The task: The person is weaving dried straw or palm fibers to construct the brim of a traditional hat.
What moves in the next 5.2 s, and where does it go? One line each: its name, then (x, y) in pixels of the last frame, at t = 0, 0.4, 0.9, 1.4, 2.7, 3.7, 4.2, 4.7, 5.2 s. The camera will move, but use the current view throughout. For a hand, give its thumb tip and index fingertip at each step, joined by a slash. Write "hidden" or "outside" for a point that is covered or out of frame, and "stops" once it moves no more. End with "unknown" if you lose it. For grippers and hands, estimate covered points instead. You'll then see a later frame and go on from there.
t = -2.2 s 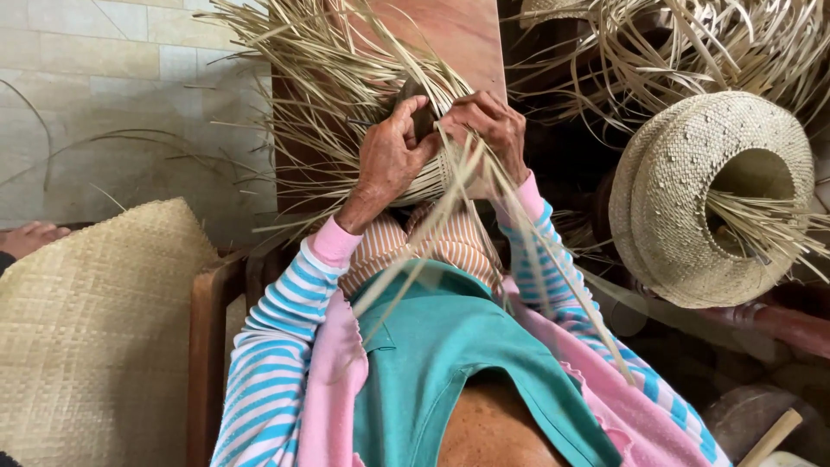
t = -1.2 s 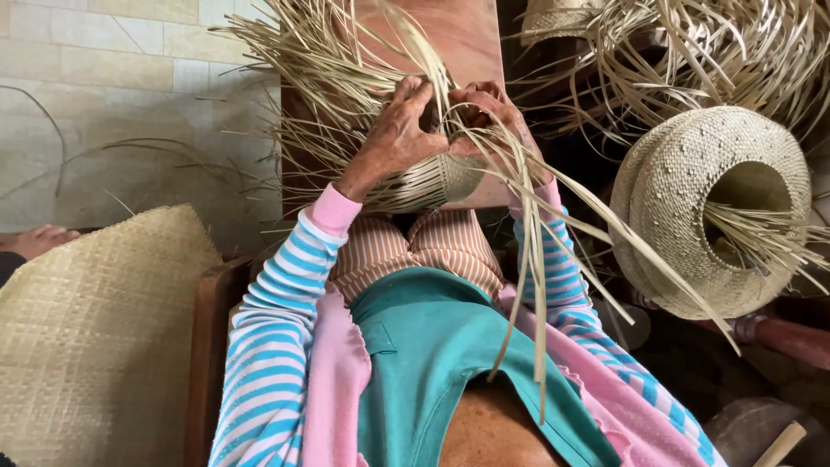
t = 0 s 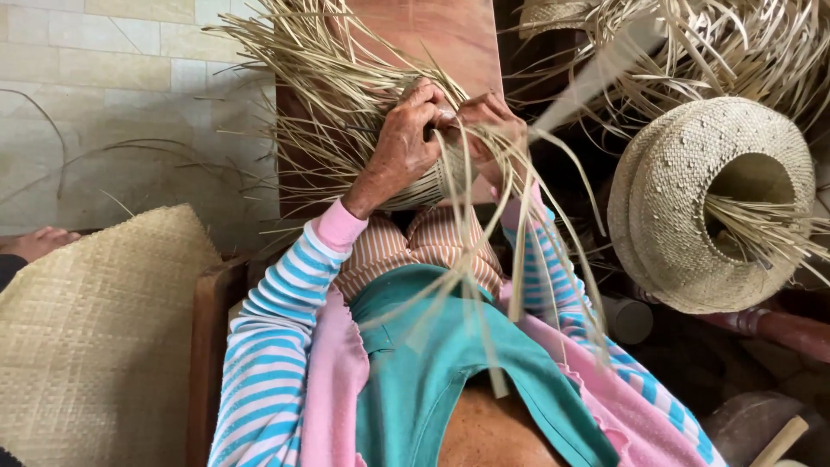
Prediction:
left hand: (432, 136)/(440, 132) (447, 131)/(449, 127) (477, 131)/(452, 124) (470, 119)/(452, 119) (486, 125)/(450, 125) (461, 110)/(455, 102) (462, 117)/(456, 109) (474, 112)/(459, 92) (476, 107)/(460, 109)
right hand: (454, 126)/(455, 123) (456, 125)/(459, 120) (466, 117)/(469, 116) (453, 118)/(462, 108) (497, 153)/(481, 114) (465, 106)/(476, 100) (478, 103)/(483, 102) (485, 94)/(487, 87) (545, 139)/(525, 106)

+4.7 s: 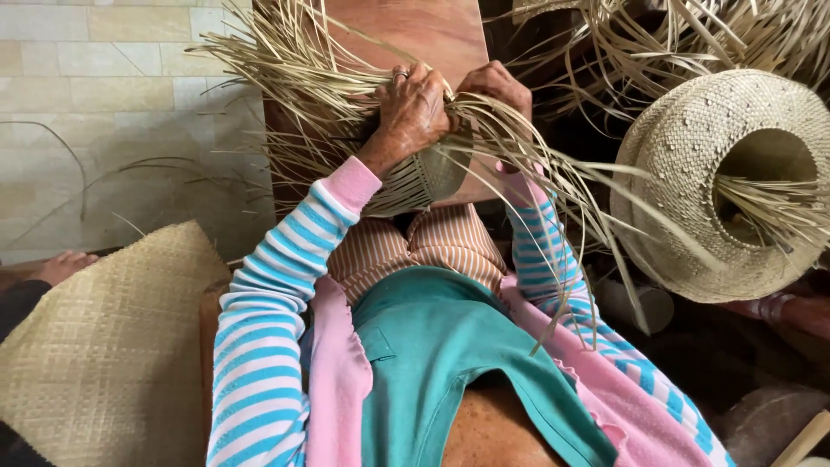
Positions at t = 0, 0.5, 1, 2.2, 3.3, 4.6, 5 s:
partly woven straw hat with loose strands: (415, 143) (419, 140) (429, 132) (440, 123) (423, 139) (394, 161) (412, 145)
left hand: (456, 111)/(439, 91) (456, 106)/(441, 110) (435, 67)/(437, 73) (494, 189)/(491, 147) (487, 180)/(471, 130) (463, 157)/(469, 146) (411, 141)/(398, 138)
right hand: (457, 96)/(459, 89) (529, 135)/(506, 101) (579, 115)/(489, 176) (470, 95)/(465, 95) (457, 99)/(457, 102) (349, 179)/(352, 185) (476, 138)/(470, 137)

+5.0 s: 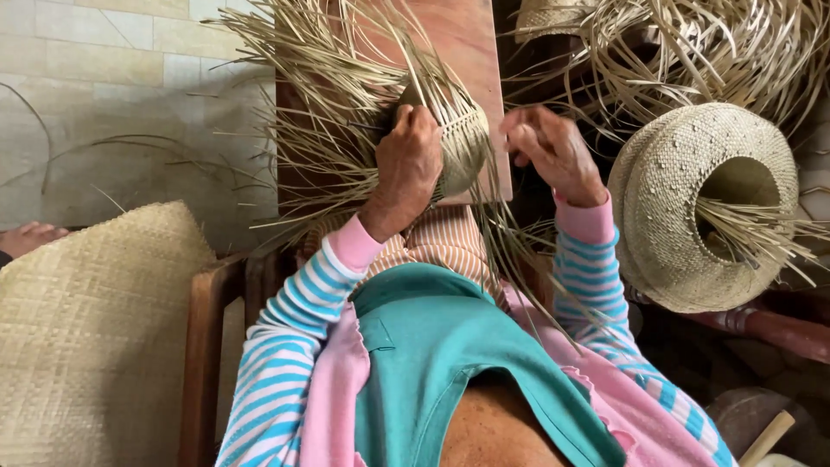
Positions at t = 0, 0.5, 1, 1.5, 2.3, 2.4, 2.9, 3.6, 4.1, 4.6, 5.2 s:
partly woven straw hat with loose strands: (438, 135) (444, 127) (448, 109) (447, 97) (455, 95) (453, 96) (450, 106) (449, 116) (449, 121) stops
left hand: (438, 132)/(426, 127) (436, 127)/(424, 106) (435, 113)/(425, 118) (430, 106)/(421, 120) (434, 105)/(424, 119) (434, 105)/(423, 119) (433, 110)/(424, 124) (431, 117)/(423, 132) (432, 120)/(424, 135) stops
right hand: (510, 130)/(501, 130) (486, 152)/(472, 171) outside (487, 102)/(497, 91) (492, 89)/(488, 85) (490, 91)/(486, 86) (487, 97)/(486, 90) (486, 107)/(485, 97) (483, 112)/(484, 99) (481, 110)/(483, 102) (480, 119)/(486, 122)

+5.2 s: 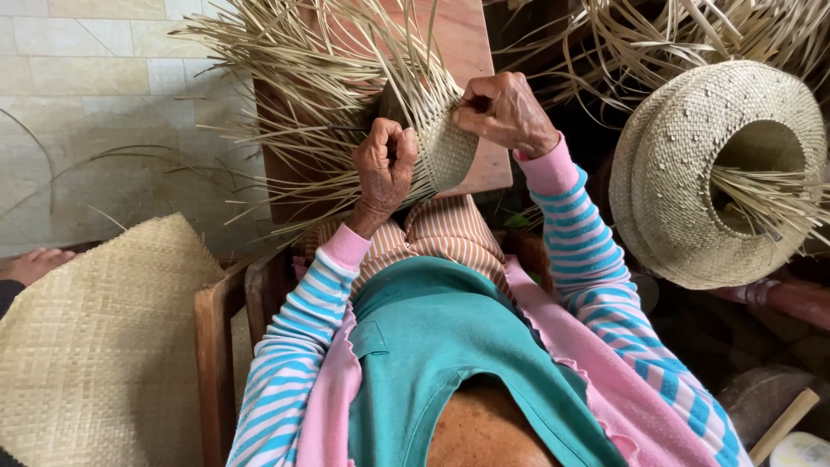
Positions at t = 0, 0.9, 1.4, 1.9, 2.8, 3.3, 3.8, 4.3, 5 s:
partly woven straw hat with loose strands: (425, 128) (422, 131) (418, 132) (418, 134) (417, 137) stops
right hand: (461, 117)/(468, 119) (461, 122)/(485, 122) (461, 123)/(483, 126) (457, 120)/(475, 130) (455, 128)/(471, 135) (452, 130)/(468, 137) (446, 138)/(468, 141) (437, 144)/(459, 148) (433, 141)/(462, 149)

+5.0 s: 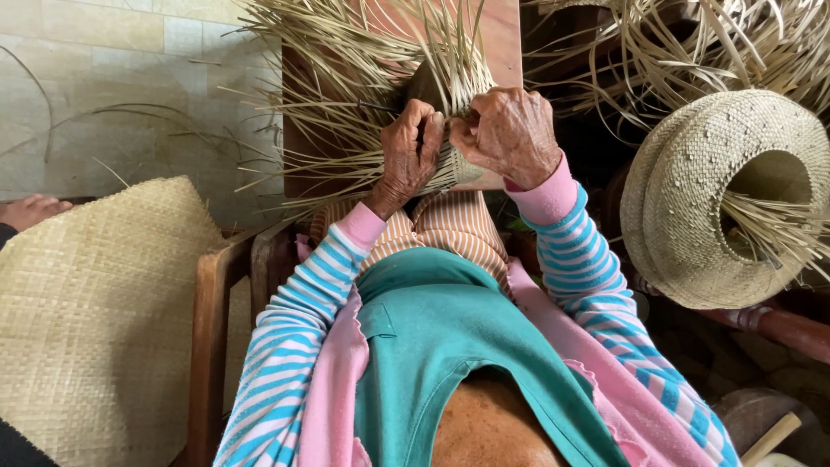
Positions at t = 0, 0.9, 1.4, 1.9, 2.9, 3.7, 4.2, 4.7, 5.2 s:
left hand: (435, 115)/(430, 127) (438, 116)/(435, 120) (430, 115)/(430, 129) (450, 116)/(431, 129) (443, 113)/(439, 88) (430, 133)/(431, 105) (437, 134)/(439, 106) (431, 144)/(428, 140) (400, 154)/(391, 151)
right hand: (467, 123)/(496, 134) (458, 166)/(477, 175) (462, 165)/(479, 177) (546, 107)/(528, 122) (537, 109)/(498, 70) (530, 130)/(504, 96) (511, 150)/(483, 163) (511, 149)/(497, 146) (432, 157)/(424, 145)

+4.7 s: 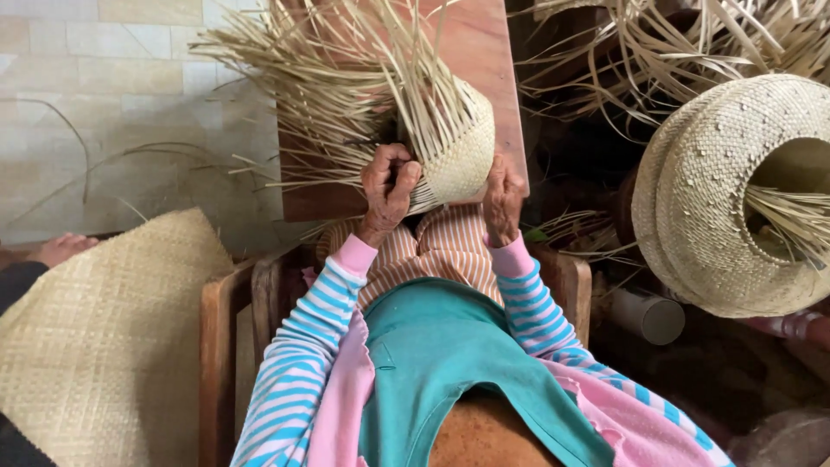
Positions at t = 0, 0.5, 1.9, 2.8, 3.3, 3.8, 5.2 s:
partly woven straw hat with loose strands: (441, 140) (425, 150) (411, 148) (420, 142) (418, 146) (433, 134) (435, 149)
left hand: (414, 166)/(411, 162) (376, 179)/(368, 177) (345, 161)/(353, 164) (345, 148)/(360, 162) (345, 136)/(362, 142) (346, 97)/(360, 85) (317, 265)/(317, 262)
right hand: (499, 163)/(486, 162) (405, 180)/(399, 168) (336, 162)/(335, 156) (372, 152)/(361, 147) (369, 141)/(370, 148) (365, 143)/(370, 144) (429, 193)/(432, 187)

